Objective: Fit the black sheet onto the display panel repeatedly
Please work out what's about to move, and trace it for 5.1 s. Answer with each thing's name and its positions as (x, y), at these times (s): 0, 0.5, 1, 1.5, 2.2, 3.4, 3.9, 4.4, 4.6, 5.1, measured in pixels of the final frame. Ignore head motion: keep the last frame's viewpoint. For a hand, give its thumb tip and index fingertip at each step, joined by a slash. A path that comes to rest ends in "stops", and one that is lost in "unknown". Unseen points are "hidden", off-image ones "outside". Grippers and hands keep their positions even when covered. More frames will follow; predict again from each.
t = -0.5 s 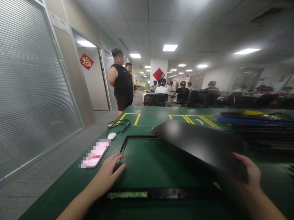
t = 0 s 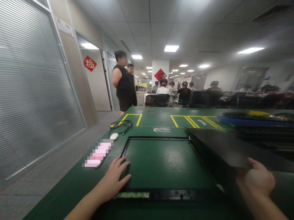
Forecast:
black glossy sheet: (217, 150) (228, 152) (225, 151) (224, 151) (224, 150) hidden hidden (155, 155) (152, 156) (152, 155)
left hand: (128, 174)/(131, 163) (128, 175)/(130, 164) (128, 174)/(131, 165) (126, 171)/(129, 166) (126, 168)/(128, 164) (113, 155)/(120, 150) unknown

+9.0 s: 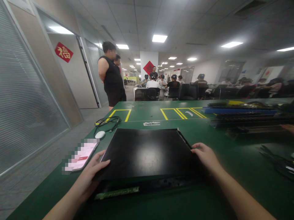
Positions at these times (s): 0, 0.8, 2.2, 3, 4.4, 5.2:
left hand: (115, 161)/(111, 150) (115, 161)/(112, 150) (116, 161)/(112, 151) (113, 158)/(111, 149) (112, 164)/(112, 158) (111, 183)/(117, 164)

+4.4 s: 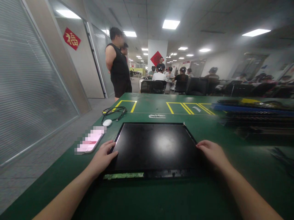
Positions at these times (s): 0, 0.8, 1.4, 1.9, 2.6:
left hand: (118, 150)/(118, 145) (118, 166)/(123, 151) (116, 170)/(125, 154) (116, 169)/(126, 158) (117, 153)/(117, 147)

